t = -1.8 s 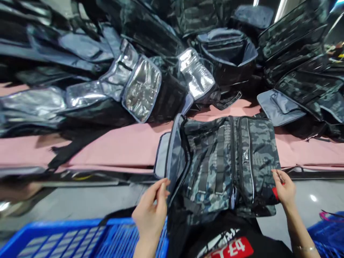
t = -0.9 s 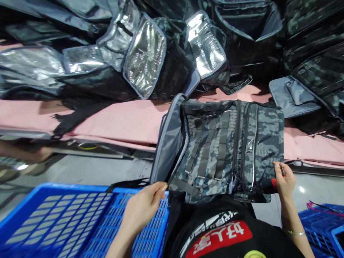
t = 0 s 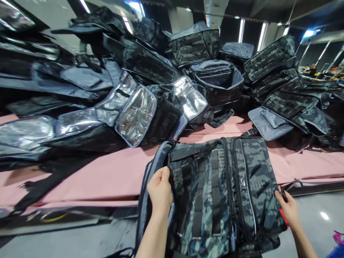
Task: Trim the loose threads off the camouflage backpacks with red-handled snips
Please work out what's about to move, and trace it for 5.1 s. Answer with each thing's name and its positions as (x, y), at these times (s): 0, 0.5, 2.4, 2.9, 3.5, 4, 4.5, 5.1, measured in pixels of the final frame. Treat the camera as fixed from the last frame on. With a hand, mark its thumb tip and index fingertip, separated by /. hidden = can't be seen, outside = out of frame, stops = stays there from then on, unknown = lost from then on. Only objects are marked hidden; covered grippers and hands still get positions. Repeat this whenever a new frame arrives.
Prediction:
camouflage backpack: (218, 195) (224, 197) (207, 150) (199, 154) (202, 153) stops
red-handled snips: (284, 206) (290, 214) (273, 179) (274, 164) (272, 165) stops
left hand: (168, 167)/(172, 170) (179, 185)/(177, 173) (164, 185)/(165, 179) (162, 189)/(162, 187) (162, 192)/(161, 188) (156, 197)/(147, 195) (189, 159)/(189, 156) (175, 160)/(176, 161)
right hand: (275, 193)/(275, 189) (281, 203)/(281, 199) (269, 167)/(267, 162) (272, 151)/(269, 149) (266, 154)/(267, 149) stops

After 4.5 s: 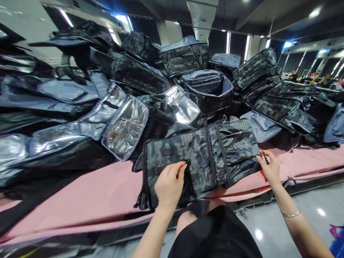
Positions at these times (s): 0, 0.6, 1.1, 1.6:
red-handled snips: (265, 166) (264, 165) (205, 173) (197, 169)
left hand: (185, 167)/(185, 164) (171, 169)/(172, 170) (173, 169)/(173, 170) (173, 173)/(174, 175)
right hand: (258, 156)/(260, 152) (259, 156)/(261, 152) (201, 175)/(202, 170) (194, 171)/(195, 170)

